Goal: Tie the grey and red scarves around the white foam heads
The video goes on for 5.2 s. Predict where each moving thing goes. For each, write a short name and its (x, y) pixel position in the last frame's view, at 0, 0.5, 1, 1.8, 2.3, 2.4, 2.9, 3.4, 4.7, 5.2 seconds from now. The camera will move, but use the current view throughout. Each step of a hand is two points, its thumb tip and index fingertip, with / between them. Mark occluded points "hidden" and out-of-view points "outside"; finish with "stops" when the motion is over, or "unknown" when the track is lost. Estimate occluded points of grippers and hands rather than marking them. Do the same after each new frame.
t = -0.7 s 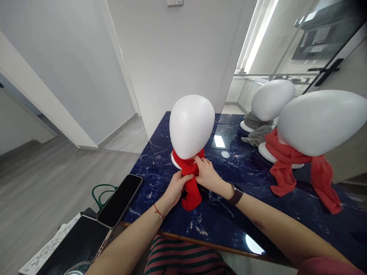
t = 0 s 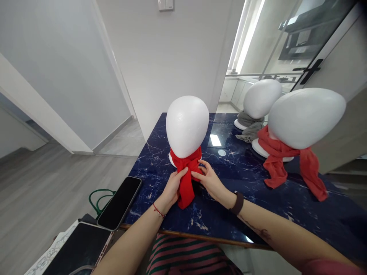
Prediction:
bright red scarf: (187, 172) (187, 167) (185, 178) (191, 176) (191, 162) (190, 160) (188, 177) (187, 178) (187, 181) (188, 182)
left hand: (189, 169)/(190, 171) (185, 169)/(184, 177) (180, 172)/(182, 169) (186, 173)/(182, 173) (170, 175)/(174, 173) (165, 174)/(168, 171) (179, 174)/(182, 173) (183, 172)/(181, 170) (172, 154)/(173, 152) (173, 154)/(174, 153)
right hand: (193, 171)/(198, 161) (218, 159)/(212, 153) (204, 173)/(200, 175) (193, 171)/(191, 177) (201, 157)/(199, 163) (202, 154)/(202, 160) (184, 183)/(188, 186) (189, 183)/(188, 187) (187, 165)/(187, 165) (188, 163)/(188, 162)

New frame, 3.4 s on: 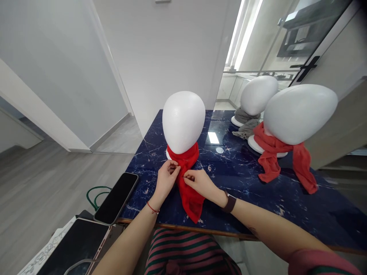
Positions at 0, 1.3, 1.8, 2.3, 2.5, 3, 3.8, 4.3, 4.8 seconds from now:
bright red scarf: (183, 173) (184, 177) (185, 177) (184, 180) (184, 180) (185, 178) (185, 178) (185, 174) (192, 170)
white foam head: (183, 124) (183, 124) (183, 124) (183, 124) (183, 124) (183, 124) (180, 123) (175, 116) (200, 113)
left hand: (179, 167)/(177, 166) (168, 150)/(170, 148) (170, 150)/(170, 149) (170, 149)/(171, 147) (171, 149)/(172, 148) (171, 151)/(172, 146) (174, 151)/(174, 147) (171, 149)/(172, 143) (177, 150)/(173, 139)
right hand: (185, 178)/(184, 182) (183, 160)/(183, 160) (185, 158)/(184, 158) (183, 165)/(185, 165) (183, 165)/(186, 166) (194, 150)/(191, 152) (197, 147)/(196, 144) (197, 144)/(193, 147) (203, 145)/(200, 145)

